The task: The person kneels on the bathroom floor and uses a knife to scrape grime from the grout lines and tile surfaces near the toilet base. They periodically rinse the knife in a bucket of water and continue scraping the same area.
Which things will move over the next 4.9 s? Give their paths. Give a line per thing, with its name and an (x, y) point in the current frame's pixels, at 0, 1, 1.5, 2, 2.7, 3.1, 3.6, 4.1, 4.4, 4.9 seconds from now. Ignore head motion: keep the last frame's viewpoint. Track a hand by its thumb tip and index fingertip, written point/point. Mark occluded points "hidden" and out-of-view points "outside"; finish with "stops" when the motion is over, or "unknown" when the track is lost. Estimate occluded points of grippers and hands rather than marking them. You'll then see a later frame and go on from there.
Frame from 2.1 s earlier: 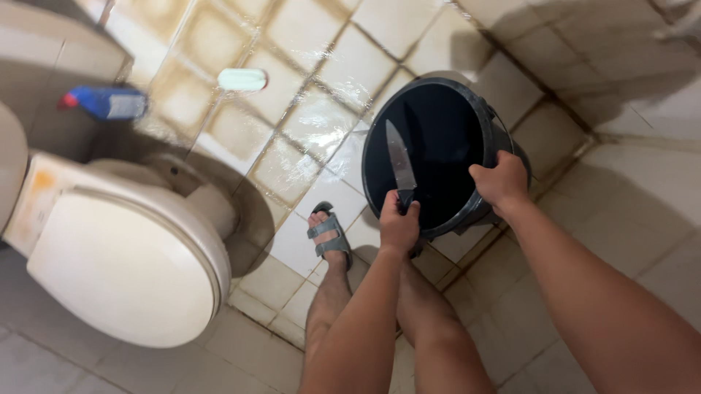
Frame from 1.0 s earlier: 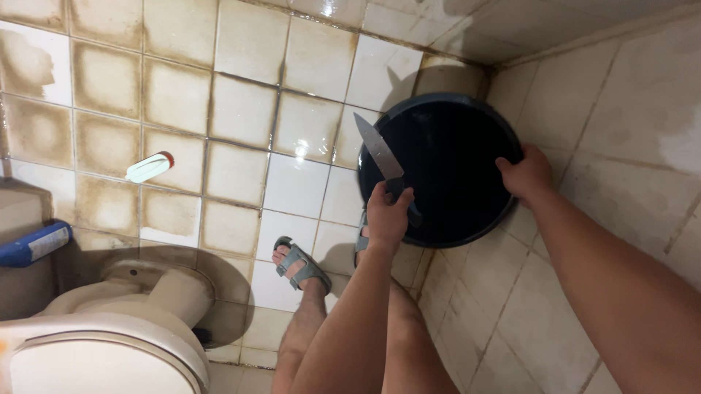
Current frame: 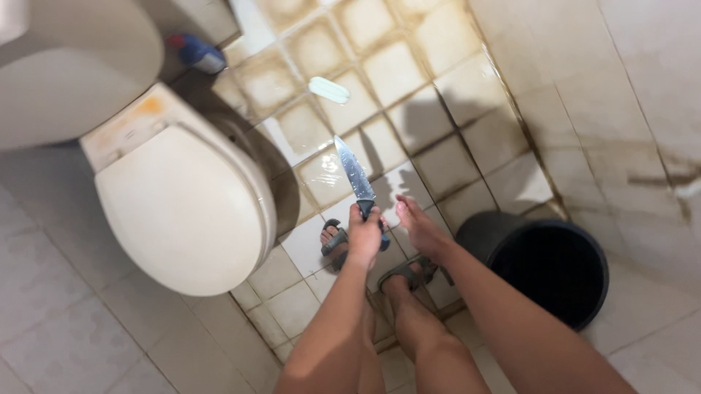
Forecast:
kitchen knife with dark handle: (361, 188) (311, 159) (318, 145) (317, 145) (317, 139) (318, 137) (312, 134) stops
left hand: (377, 209)/(373, 208) (318, 167)/(325, 167) (318, 146)/(321, 148) (307, 144)/(312, 145) (307, 138)/(316, 138) (310, 137)/(316, 137) (308, 132)/(311, 132) (305, 132)/(314, 131) (309, 133)/(316, 134) (303, 135)/(314, 135)
right hand: (398, 204)/(392, 195) (322, 172)/(332, 171) (323, 149)/(333, 146) (321, 147)/(333, 143) (317, 140)/(330, 136) (315, 139)/(329, 136) (312, 137)/(326, 134) stops

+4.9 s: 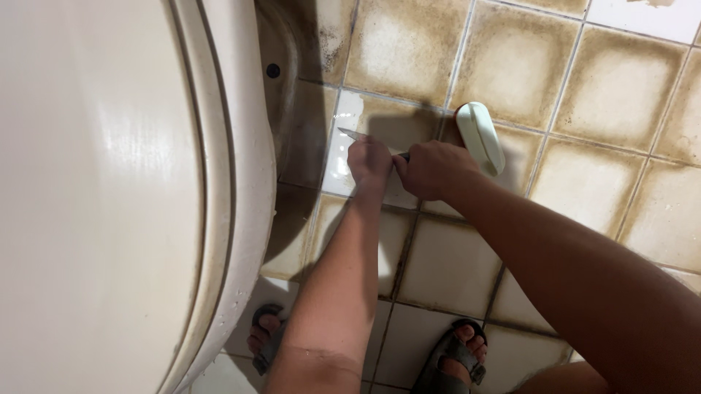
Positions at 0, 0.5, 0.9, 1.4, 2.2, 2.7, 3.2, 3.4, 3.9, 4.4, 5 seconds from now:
kitchen knife with dark handle: (386, 150) (383, 152) (387, 139) (381, 149) (402, 147) (398, 137) (395, 142) (396, 137) (398, 137) (396, 121) (386, 125)
left hand: (365, 143)/(376, 155) (372, 139)/(374, 144) (376, 136)/(377, 141) (371, 135)/(380, 145) (395, 140)/(389, 143) (394, 137)/(390, 139) (392, 137)/(391, 139) (392, 139)/(389, 141) (394, 132)/(391, 137) (392, 121)/(386, 124) (382, 116)/(384, 127)
right hand: (394, 160)/(418, 174) (395, 160)/(419, 172) (390, 154)/(415, 169) (394, 156)/(419, 169) (406, 157)/(429, 170) (404, 154)/(426, 166) (404, 151)/(425, 164) (405, 147)/(425, 164) (404, 146)/(424, 160) (397, 132)/(418, 149) (393, 138)/(417, 155)

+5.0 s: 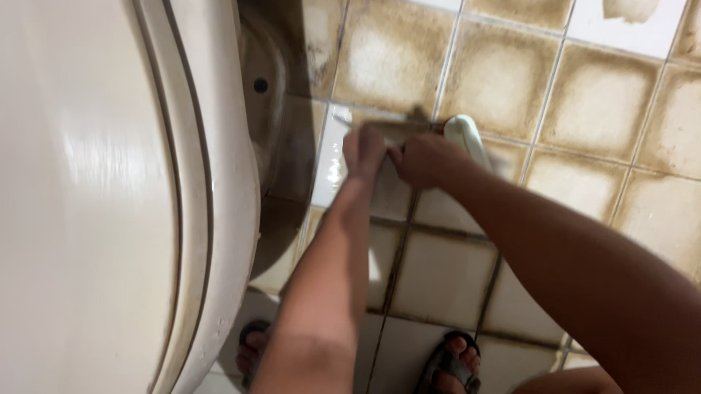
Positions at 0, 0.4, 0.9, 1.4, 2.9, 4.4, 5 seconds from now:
kitchen knife with dark handle: (380, 141) (376, 139) (394, 200) (385, 219) (388, 210) stops
left hand: (377, 133)/(378, 144) (373, 145)/(379, 156) (384, 192)/(386, 195) (374, 212)/(378, 218) (369, 191)/(375, 196) (370, 192)/(373, 197) (364, 183)/(370, 193)
right hand: (387, 153)/(411, 169) (385, 150)/(406, 166) (406, 215)/(420, 222) (394, 242)/(410, 245) (397, 218)/(419, 232) (392, 216)/(418, 231) (392, 213)/(416, 227)

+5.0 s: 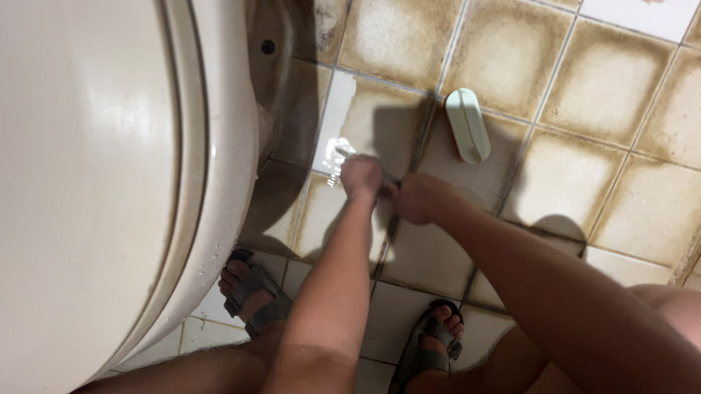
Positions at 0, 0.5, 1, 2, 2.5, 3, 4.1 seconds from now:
kitchen knife with dark handle: (380, 177) (381, 171) (380, 174) (384, 164) (385, 162) (387, 155) (389, 183)
left hand: (361, 153)/(366, 163) (371, 157)/(370, 164) (366, 156)/(368, 164) (367, 140)/(371, 152) (371, 138)/(372, 152) (366, 136)/(373, 149) (377, 184)/(370, 182)
right hand: (384, 185)/(407, 201) (383, 187)/(402, 197) (384, 182)/(408, 194) (387, 173)/(408, 186) (389, 178)/(405, 187) (386, 174)/(408, 188) (393, 228)/(399, 247)

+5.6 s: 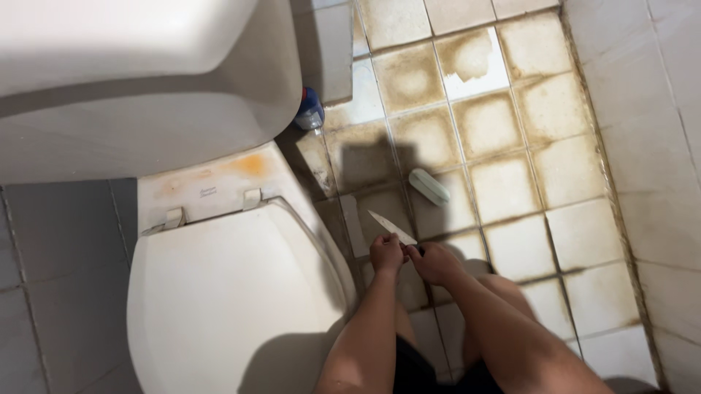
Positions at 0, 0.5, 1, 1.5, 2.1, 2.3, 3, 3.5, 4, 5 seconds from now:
kitchen knife with dark handle: (403, 236) (394, 232) (428, 241) (401, 219) (390, 201) (390, 197) (386, 197) (388, 200) (385, 191) (384, 193)
left hand: (392, 235)/(396, 240) (386, 233)/(387, 236) (405, 242)/(408, 245) (383, 218)/(390, 226) (376, 193)/(380, 200) (376, 193)/(382, 199) (383, 197)/(390, 203) (376, 190)/(382, 195) stops
right hand: (408, 248)/(417, 255) (403, 243)/(411, 252) (445, 240)/(454, 252) (412, 223)/(421, 233) (400, 205)/(411, 212) (400, 203)/(413, 208) (395, 200)/(407, 205) stops

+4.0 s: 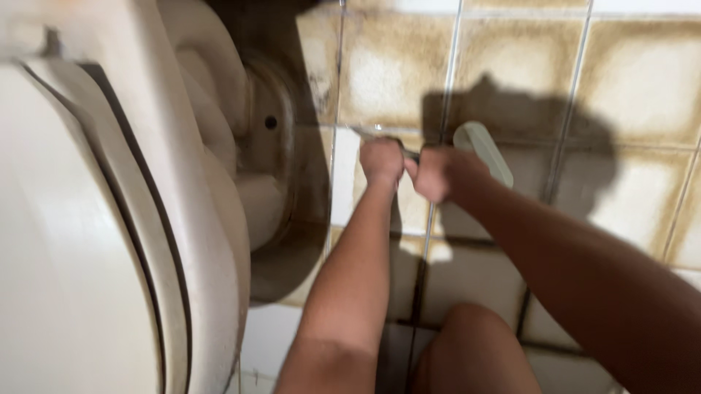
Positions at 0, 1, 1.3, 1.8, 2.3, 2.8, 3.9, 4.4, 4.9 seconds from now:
kitchen knife with dark handle: (399, 150) (396, 153) (400, 148) (397, 157) (400, 162) (397, 144) (396, 145) (394, 158) (402, 166)
left hand: (388, 144)/(399, 154) (384, 142)/(394, 156) (383, 137)/(395, 152) (382, 147)/(395, 166) (382, 159)/(393, 174) (384, 147)/(398, 161) stops
right hand: (406, 166)/(428, 181) (404, 170)/(432, 182) (402, 168)/(429, 182) (403, 172)/(430, 191) (408, 178)/(435, 183) (403, 160)/(434, 165) (408, 162)/(425, 166) (407, 169)/(427, 172) (415, 175)/(432, 176)

